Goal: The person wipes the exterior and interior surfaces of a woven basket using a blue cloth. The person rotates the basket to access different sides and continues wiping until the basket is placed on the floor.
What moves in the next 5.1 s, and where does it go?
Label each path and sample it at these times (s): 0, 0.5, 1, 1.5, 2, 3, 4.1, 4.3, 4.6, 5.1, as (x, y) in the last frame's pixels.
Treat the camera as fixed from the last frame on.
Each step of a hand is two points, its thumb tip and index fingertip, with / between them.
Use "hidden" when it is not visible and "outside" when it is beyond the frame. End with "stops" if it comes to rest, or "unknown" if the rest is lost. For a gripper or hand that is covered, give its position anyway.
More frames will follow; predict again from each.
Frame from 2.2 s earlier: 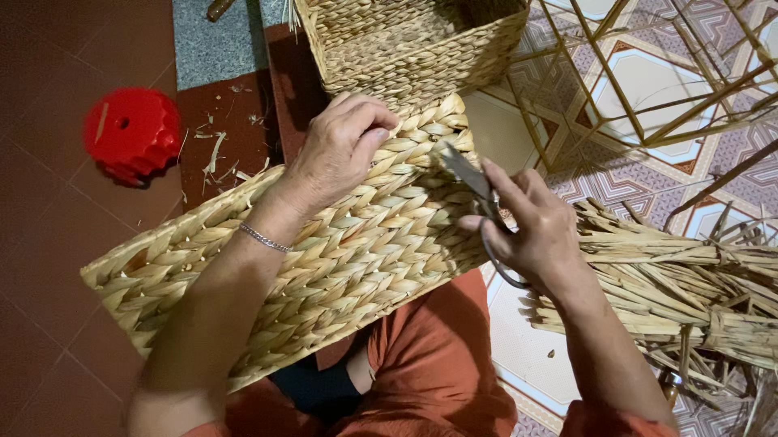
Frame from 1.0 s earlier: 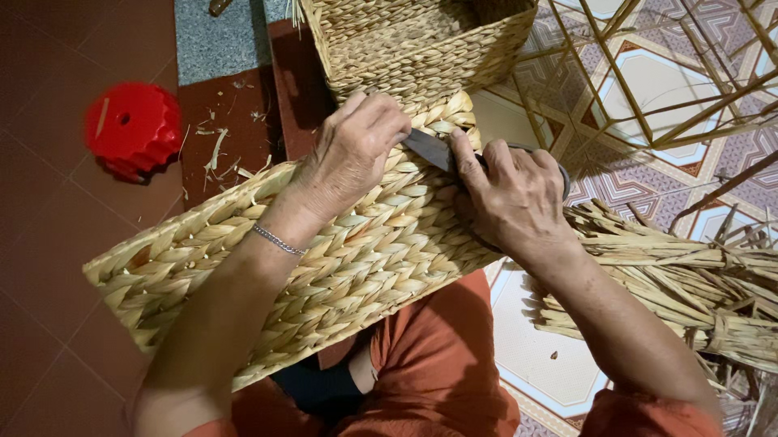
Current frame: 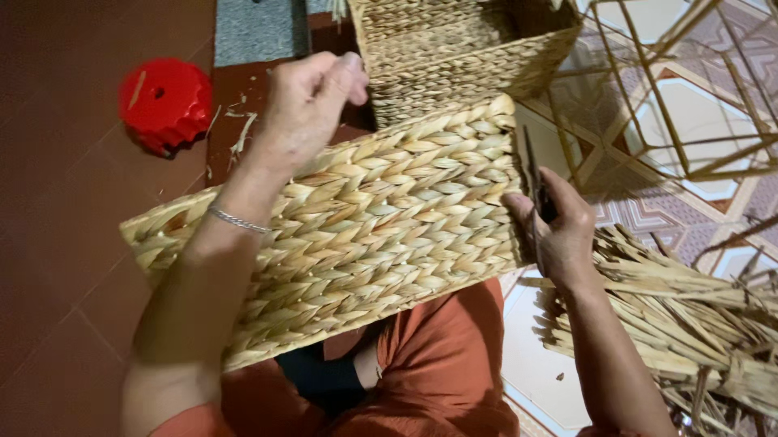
rectangular woven basket: (346, 233) (351, 231) (346, 238) (346, 230) (337, 226) (340, 218) (353, 218) (354, 217) (346, 227) (375, 206)
dark metal scissors: (536, 194) (545, 195) (540, 198) (542, 190) (544, 173) (545, 179) (565, 166) (564, 165) (553, 181) (560, 180)
left hand: (356, 61)/(365, 84) (337, 163)/(339, 151) (380, 140)/(382, 139) (370, 132)/(375, 131) (133, 244)/(82, 210) (410, 254)/(419, 252) (183, 271)/(149, 242) (188, 273)/(155, 244) (185, 280)/(145, 251) (300, 321)/(296, 320)
right hand: (506, 198)/(532, 169) (519, 194)/(531, 174) (513, 197)/(530, 175) (516, 191)/(525, 174) (524, 185)/(528, 168) (522, 184)/(532, 164) (544, 178)/(544, 171) (545, 180)/(550, 174) (533, 187)/(542, 176) (540, 192)/(547, 173)

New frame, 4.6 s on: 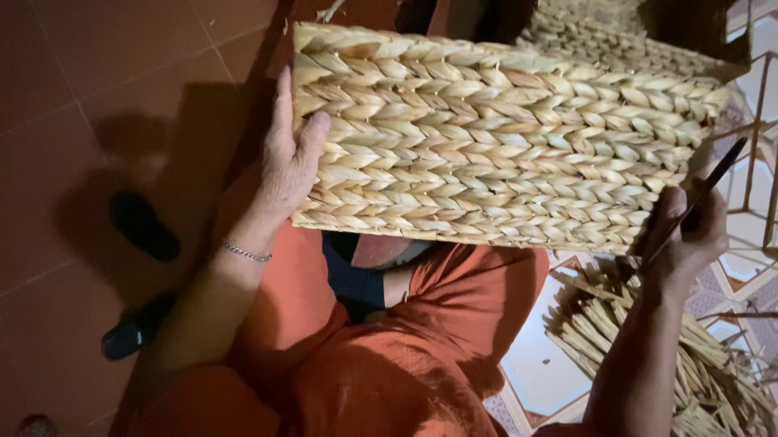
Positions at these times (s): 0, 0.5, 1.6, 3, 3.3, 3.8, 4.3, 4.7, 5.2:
rectangular woven basket: (494, 143) (488, 143) (495, 142) (496, 143) (498, 141) (497, 145) (507, 143) (509, 138) (504, 137)
dark metal scissors: (700, 194) (705, 195) (702, 202) (466, 249) (548, 225) (577, 215) (578, 209) (577, 206) (572, 202)
left hand: (323, 116)/(288, 65) (433, 208)/(432, 206) (419, 226)/(431, 206) (392, 212)/(417, 190) (396, 211)/(415, 199) (404, 181)/(414, 155) (364, 162)/(364, 161) (373, 89)/(369, 86) (396, 64)/(393, 64)
right hand: (681, 191)/(683, 186) (678, 199)/(688, 185) (662, 207)/(710, 189) (468, 273)/(468, 229) (513, 237)/(554, 198) (543, 221)/(597, 185) (548, 215)/(598, 180) stops

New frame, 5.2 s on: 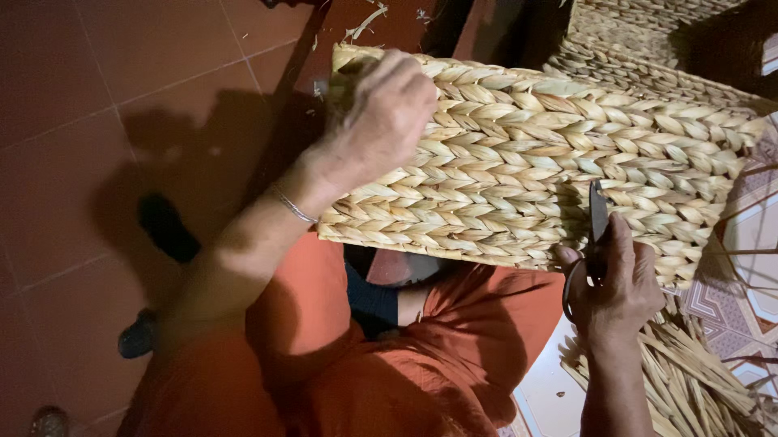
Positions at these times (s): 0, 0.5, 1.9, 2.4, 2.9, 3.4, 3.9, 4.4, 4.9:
rectangular woven basket: (530, 170) (532, 163) (522, 189) (513, 186) (510, 184) (450, 180) (504, 194) (516, 196) (504, 198)
dark metal scissors: (597, 240) (602, 248) hidden (581, 296) (581, 296) (581, 296) (605, 302) (451, 237) (449, 240)
left hand: (429, 95)/(426, 95) (376, 180)/(325, 99) (359, 177)/(340, 114) (382, 214)/(338, 132) (383, 214)/(338, 138) (358, 209)/(340, 155) (381, 204)/(347, 130) (391, 212)/(347, 136) (389, 214)/(346, 143)
right hand: (569, 245)/(616, 217) (577, 247)/(622, 221) (532, 244)/(535, 233) (434, 220)/(434, 205) (436, 221)/(440, 204) (589, 294)/(600, 298) (593, 299)/(613, 296) (450, 237)/(460, 221) (452, 232)/(461, 226)

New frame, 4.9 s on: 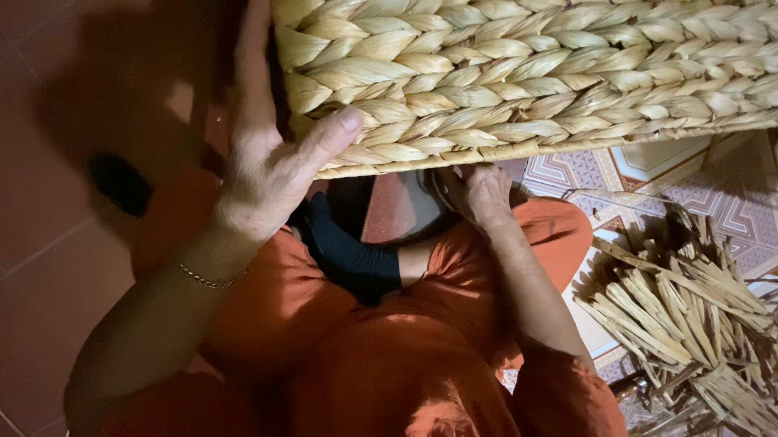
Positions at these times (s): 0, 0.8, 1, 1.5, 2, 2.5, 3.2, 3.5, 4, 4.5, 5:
rectangular woven basket: (523, 70) (527, 72) (528, 70) (534, 76) (529, 75) (539, 77) (510, 81) (503, 67) (532, 55) (560, 60) (559, 65)
dark metal scissors: (442, 180) (425, 177) (431, 174) (425, 181) (431, 182) (418, 182) (499, 200) (612, 235) (589, 216) (588, 237) (588, 237)
blue cloth: (530, 136) (530, 136) (530, 136) (530, 136) (530, 136) (530, 136) (530, 136) (530, 136) (530, 136) (594, 176) (696, 242)
left hand: (357, 114)/(280, 3) (353, 118)/(275, 7) (352, 109)/(276, 9) (363, 116)/(284, 4) (355, 119)/(276, 2) (360, 115)/(283, 0) (321, 80)/outside (360, 78)/outside (385, 90)/outside (386, 94)/(336, 4) (360, 72)/outside
right hand: (445, 170)/(456, 162) (434, 173)/(443, 160) (441, 172)/(451, 161) (428, 176)/(441, 165) (432, 170)/(446, 167) (425, 173)/(436, 164) (511, 212)/(517, 195) (615, 243)/(630, 235) (592, 217)/(598, 213) (526, 125)/(539, 110) (695, 295)/(734, 253)

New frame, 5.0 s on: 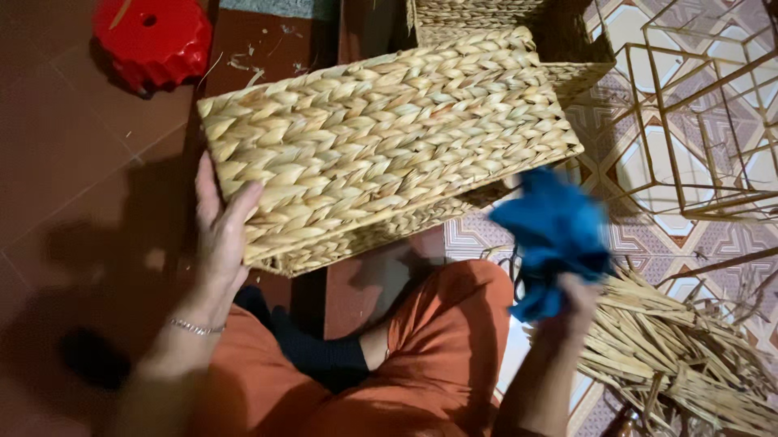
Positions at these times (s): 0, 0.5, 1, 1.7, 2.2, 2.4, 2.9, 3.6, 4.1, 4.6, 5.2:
rectangular woven basket: (389, 148) (389, 153) (393, 144) (394, 144) (393, 153) (390, 158) (419, 163) (412, 193) (416, 185) (412, 143) (396, 156)
blue cloth: (553, 237) (512, 135) (263, 217) (335, 189) (531, 132) (562, 137) (319, 200) (588, 177) (588, 187) (554, 209) (597, 220)
left hand: (255, 182)/(217, 141) (254, 183)/(219, 146) (231, 175)/(232, 148) (251, 195)/(225, 163) (277, 211)/(243, 172) (284, 227)/(247, 187) (293, 248)/(267, 208) (262, 230)/(233, 197) (260, 161)/(272, 151) (277, 180)/(281, 152) (291, 227)/(276, 209)
right hand: (562, 275)/(578, 238) (495, 169)/(540, 125) (320, 268)/(281, 236) (366, 240)/(338, 207) (556, 181)/(547, 144) (571, 172)/(574, 141) (339, 265)/(319, 231) (601, 186)/(614, 170) (583, 184)/(594, 161) (556, 200)/(572, 175) (595, 227)/(613, 218)

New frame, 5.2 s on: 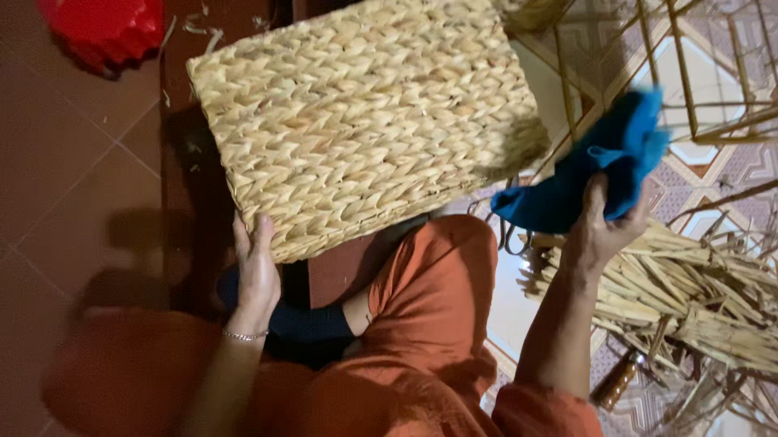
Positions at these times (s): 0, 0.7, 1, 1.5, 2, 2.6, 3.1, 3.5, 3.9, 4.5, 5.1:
rectangular woven basket: (365, 121) (376, 122) (378, 124) (380, 121) (380, 121) (380, 121) (380, 121) (380, 121) (380, 121) (380, 121) (382, 127)
blue cloth: (596, 172) (326, 199) (351, 191) (431, 164) (440, 163) (471, 219) (414, 219) (417, 198) (429, 216) (413, 232) (496, 133)
left hand: (262, 217)/(246, 196) (281, 239)/(264, 218) (276, 238)/(267, 215) (368, 231)/(353, 199) (440, 202)/(452, 156) (430, 167)/(433, 152) (385, 172)/(380, 158) (360, 189)/(371, 119) (385, 224)/(406, 161) (391, 216)/(409, 212) (284, 241)/(263, 216)
right hand: (594, 178)/(615, 164) (351, 260)/(348, 231) (392, 211)/(372, 193) (448, 209)/(481, 161) (457, 204)/(495, 176) (482, 243)/(491, 198) (469, 225)/(457, 204) (460, 244)/(451, 195) (459, 258)/(444, 199) (438, 260)/(438, 198) (490, 171)/(500, 140)

